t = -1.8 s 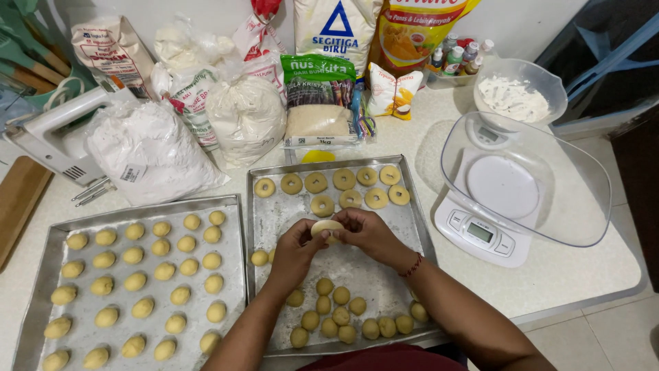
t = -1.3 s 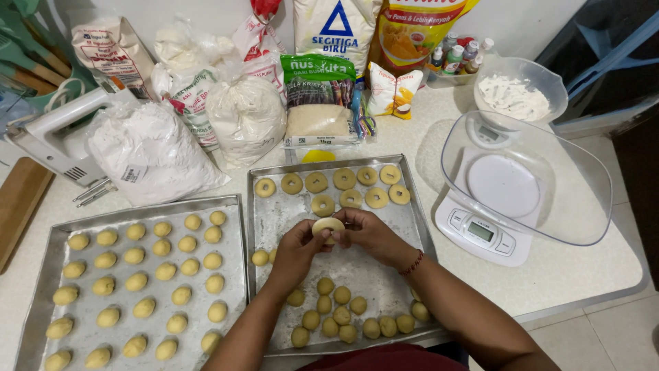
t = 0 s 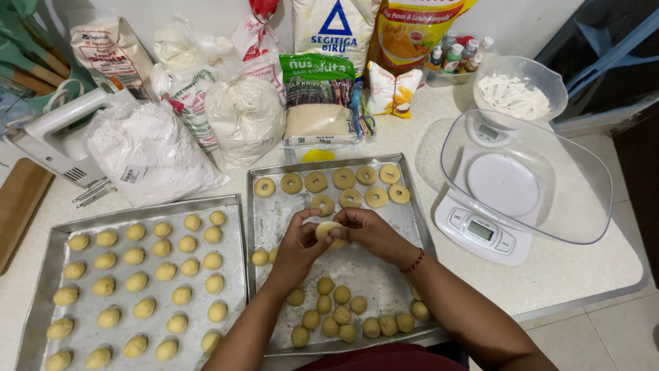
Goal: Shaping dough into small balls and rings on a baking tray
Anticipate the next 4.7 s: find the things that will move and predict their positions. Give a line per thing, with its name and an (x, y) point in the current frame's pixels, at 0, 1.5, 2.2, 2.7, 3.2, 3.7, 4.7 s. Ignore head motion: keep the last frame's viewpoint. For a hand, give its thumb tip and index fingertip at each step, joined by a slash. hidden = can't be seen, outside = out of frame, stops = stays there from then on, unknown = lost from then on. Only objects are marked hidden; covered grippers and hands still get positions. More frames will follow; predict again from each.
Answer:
dough piece shaped into a ring: (329, 232) (330, 232) (336, 245) (334, 248) (334, 246) (334, 249) (296, 206)
left hand: (336, 239)/(322, 212) (330, 238)/(320, 213) (311, 228)/(309, 211) (326, 251)/(328, 249) (324, 248)/(326, 250) (288, 216)/(294, 212) (302, 242)/(296, 237)
right hand: (330, 230)/(331, 230) (331, 235)/(332, 219) (346, 253)/(339, 244) (346, 251)/(342, 247) (348, 251)/(344, 249) (345, 257)/(344, 252) (302, 216)/(301, 207)

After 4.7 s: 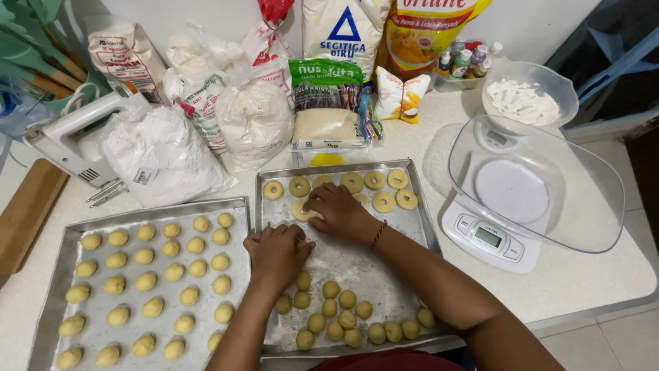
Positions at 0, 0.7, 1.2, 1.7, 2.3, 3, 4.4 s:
dough piece shaped into a ring: (302, 246) (303, 248) (303, 239) (315, 235) (340, 247) (340, 251) hidden
left hand: (309, 245)/(303, 240) (308, 255)/(303, 241) (308, 245)/(298, 222) (321, 231)/(312, 213) (327, 246)/(321, 227) (313, 235)/(317, 225) (309, 229)/(311, 220)
right hand: (309, 220)/(308, 210) (314, 207)/(309, 202) (308, 213)/(305, 212) (321, 246)/(303, 223) (345, 238)/(337, 230) (346, 281)/(334, 241) (340, 300)/(326, 256)

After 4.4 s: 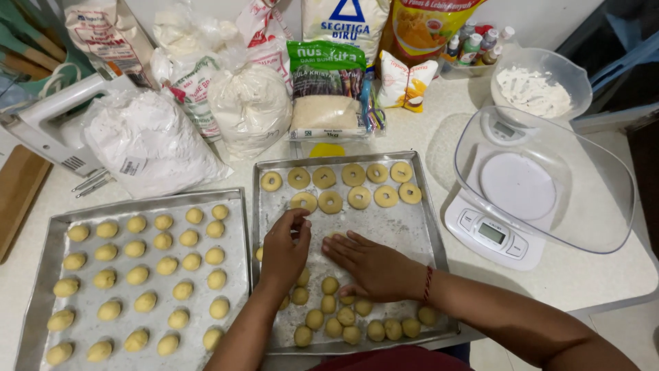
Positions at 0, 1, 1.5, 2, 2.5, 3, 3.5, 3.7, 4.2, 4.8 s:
right hand: (337, 298)/(323, 251) (339, 278)/(325, 246) (338, 290)/(321, 254) (337, 284)/(322, 246) (340, 269)/(320, 243) (337, 281)/(322, 247) (339, 291)/(322, 251) (338, 288)/(323, 249) (339, 269)/(326, 241) (349, 247)/(330, 229)

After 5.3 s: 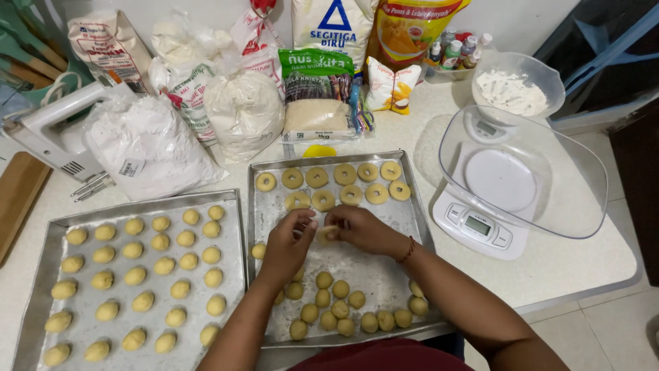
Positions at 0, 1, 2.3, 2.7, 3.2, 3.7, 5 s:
left hand: (314, 223)/(314, 216) (324, 228)/(322, 226) (324, 227)/(322, 228) (322, 226)/(322, 227) (325, 229)/(325, 228) (329, 234)/(328, 233) (311, 240)/(318, 225)
right hand: (327, 235)/(326, 225) (324, 227)/(323, 224) (327, 223)/(326, 221) (326, 226)/(325, 224) (327, 221)/(327, 220) (325, 224)/(326, 224) (324, 237)/(329, 231)

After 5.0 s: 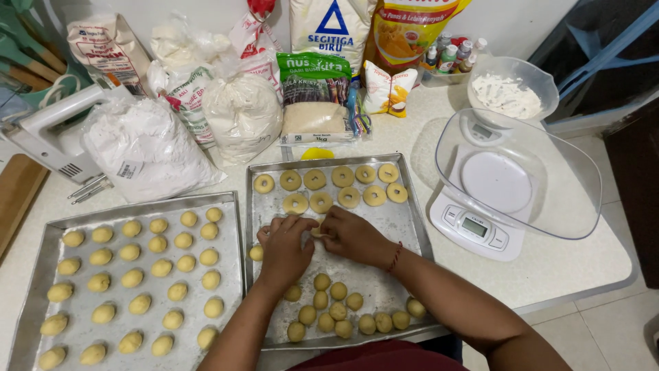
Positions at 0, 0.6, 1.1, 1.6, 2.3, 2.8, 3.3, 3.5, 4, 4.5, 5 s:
dough piece shaped into a ring: (318, 231) (319, 229) (319, 226) (319, 226) (318, 224) (318, 223) (320, 215) (319, 220) (318, 227) (323, 233) (327, 230)
left hand: (309, 243)/(316, 228) (326, 228)/(328, 232) (328, 232)/(327, 231) (318, 226)/(321, 223) (321, 230)/(316, 219) (320, 226)/(313, 214) (311, 220)/(309, 213) (308, 216)/(315, 215) (326, 231)/(317, 216) (325, 236)/(315, 214) (330, 242)/(313, 210)
right hand: (323, 240)/(327, 234) (322, 233)/(321, 221) (326, 225)/(327, 221) (323, 223)/(323, 209) (324, 227)/(317, 211) (324, 226)/(317, 201) (327, 223)/(327, 212) (324, 227)/(323, 221) (324, 228)/(320, 215) (325, 227)/(325, 222) (325, 222)/(325, 220)

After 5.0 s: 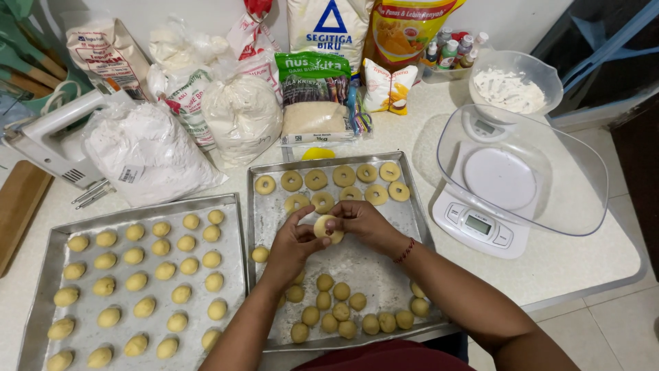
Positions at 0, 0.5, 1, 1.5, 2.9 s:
dough piece shaped into a ring: (328, 229) (324, 233) (327, 237) (327, 206) (270, 209)
left hand: (332, 241)/(314, 209) (330, 235)/(314, 207) (327, 237)/(316, 210) (337, 252)/(337, 241) (301, 225)/(304, 222)
right hand: (326, 222)/(327, 219) (324, 232)/(322, 223) (325, 234)/(324, 233) (329, 205)/(327, 195) (330, 243)/(325, 241)

